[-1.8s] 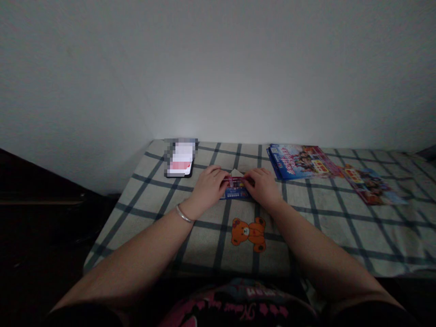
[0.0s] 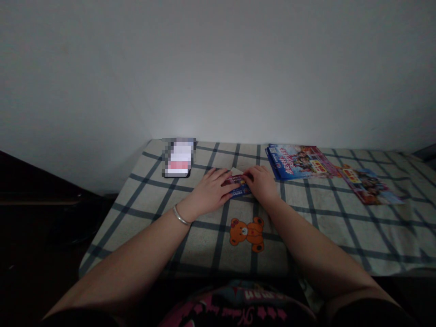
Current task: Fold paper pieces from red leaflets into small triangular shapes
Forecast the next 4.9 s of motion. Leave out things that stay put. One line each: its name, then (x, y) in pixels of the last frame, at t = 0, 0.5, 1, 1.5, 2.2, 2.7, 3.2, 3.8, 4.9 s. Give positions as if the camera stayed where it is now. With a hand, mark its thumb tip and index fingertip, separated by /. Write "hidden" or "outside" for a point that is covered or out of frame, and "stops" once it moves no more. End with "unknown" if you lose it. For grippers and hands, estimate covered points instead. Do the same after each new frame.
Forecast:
left hand: (231, 195)/(239, 185) (230, 196)/(235, 187) (221, 193)/(227, 192) (223, 191)/(224, 189) (234, 200)/(239, 184) (233, 195)/(232, 180) stops
right hand: (244, 175)/(244, 178) (244, 176)/(244, 177) (245, 176)/(245, 177) (244, 175)/(244, 176) (248, 173)/(245, 173) (241, 184)/(235, 180) (241, 186)/(232, 179) (254, 179)/(247, 177) (250, 180)/(242, 176)

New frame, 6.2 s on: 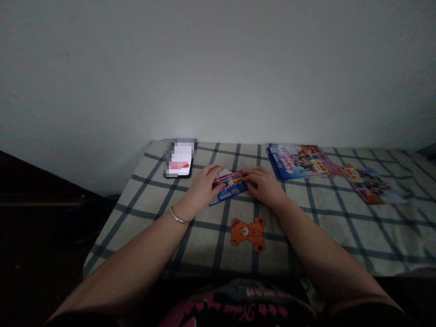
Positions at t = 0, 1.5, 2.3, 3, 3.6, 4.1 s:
folded red and blue leaflet piece: (230, 186) (231, 181) stops
left hand: (222, 183)/(225, 169) (217, 190)/(224, 190) (230, 199)/(237, 189) (230, 198)/(237, 193) (234, 200)/(241, 189) (238, 200)/(242, 187)
right hand: (247, 183)/(242, 182) (250, 184)/(244, 166) (248, 186)/(242, 180) (243, 182)/(241, 183) (243, 181)/(244, 179) (243, 180)/(246, 180)

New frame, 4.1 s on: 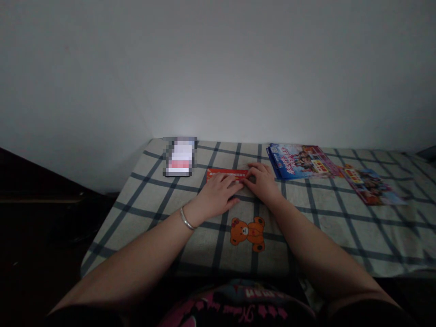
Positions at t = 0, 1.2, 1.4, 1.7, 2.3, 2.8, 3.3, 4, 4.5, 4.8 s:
folded red and blue leaflet piece: (231, 177) (231, 177) (231, 177) (231, 177) (231, 178) (231, 180) (236, 181) (240, 198) (239, 198) (236, 195)
left hand: (238, 200)/(242, 186) (236, 201)/(242, 187) (236, 200)/(241, 187) (235, 200)/(241, 188) (233, 202)/(238, 192) (230, 200)/(236, 189) (220, 191)/(233, 191) (224, 192)/(225, 196) (225, 190)/(229, 184) (221, 187)/(223, 183)
right hand: (243, 179)/(246, 180) (244, 183)/(245, 175) (246, 181)/(247, 174) (247, 180)/(248, 174) (250, 177)/(248, 174) (247, 177)/(245, 181) (251, 177)/(245, 172) (249, 180)/(243, 174) (238, 202)/(235, 186) (241, 194)/(236, 183)

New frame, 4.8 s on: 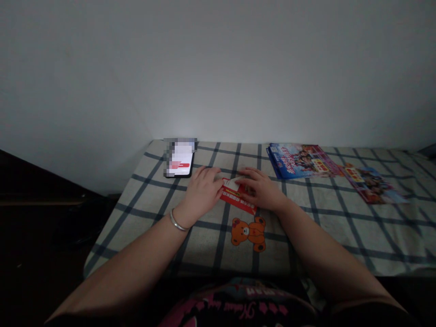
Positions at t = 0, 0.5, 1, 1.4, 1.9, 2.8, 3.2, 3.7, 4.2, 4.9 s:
folded red and blue leaflet piece: (236, 195) (235, 194) (235, 188) (235, 184) (234, 182) stops
left hand: (221, 187)/(223, 183) (223, 191)/(227, 182) (228, 200)/(230, 181) (231, 197)/(232, 187) (225, 189)/(224, 186) (226, 185)/(223, 183) (225, 183)/(228, 175) (229, 189)/(237, 186) (235, 197)/(238, 188) (227, 195)/(224, 191)
right hand: (242, 194)/(236, 183) (240, 203)/(236, 184) (245, 197)/(236, 184) (243, 191)/(235, 187) (244, 185)/(240, 183) (242, 181)/(243, 182) (243, 179)/(244, 179) (244, 177)/(244, 178) stops

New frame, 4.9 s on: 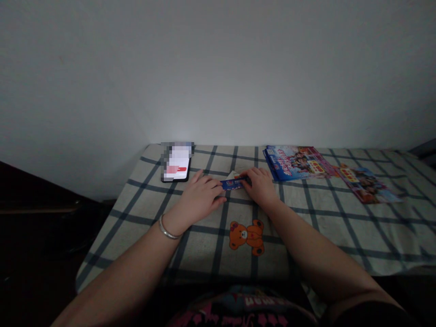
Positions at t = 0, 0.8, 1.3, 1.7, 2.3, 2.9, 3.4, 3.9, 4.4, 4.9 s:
left hand: (225, 199)/(221, 194) (219, 199)/(220, 193) (216, 192)/(214, 192) (231, 206)/(236, 191) (231, 204)/(234, 190) (231, 204)/(235, 190) (227, 201)/(232, 191) (218, 196)/(220, 195) (217, 196)/(212, 195) (219, 192)/(220, 188)
right hand: (242, 180)/(241, 178) (243, 180)/(241, 177) (243, 180)/(241, 177) (243, 180)/(241, 177) (240, 185)/(244, 163) (247, 184)/(250, 162) (256, 184)/(255, 162) (260, 184)/(256, 162) (260, 180)/(251, 174) (250, 184)/(248, 179)

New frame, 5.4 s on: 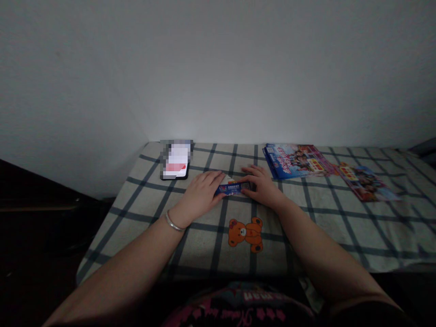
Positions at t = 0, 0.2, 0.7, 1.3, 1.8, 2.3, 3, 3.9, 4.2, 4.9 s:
folded red and blue leaflet piece: (230, 187) (230, 191) (230, 191) (228, 189) (227, 182) (226, 180) stops
left hand: (223, 193)/(225, 176) (225, 195)/(227, 176) (224, 195)/(227, 177) (226, 194)/(227, 181) (221, 188)/(227, 185) (226, 200)/(230, 188) (224, 199)/(231, 192) (229, 205)/(234, 193) stops
right hand: (243, 190)/(238, 182) (241, 193)/(235, 185) (240, 193)/(236, 184) (240, 191)/(236, 183) (240, 189)/(236, 179) (241, 191)/(236, 176) (240, 188)/(238, 187) (239, 186)/(240, 182) (239, 185)/(239, 178) (245, 183)/(241, 174)

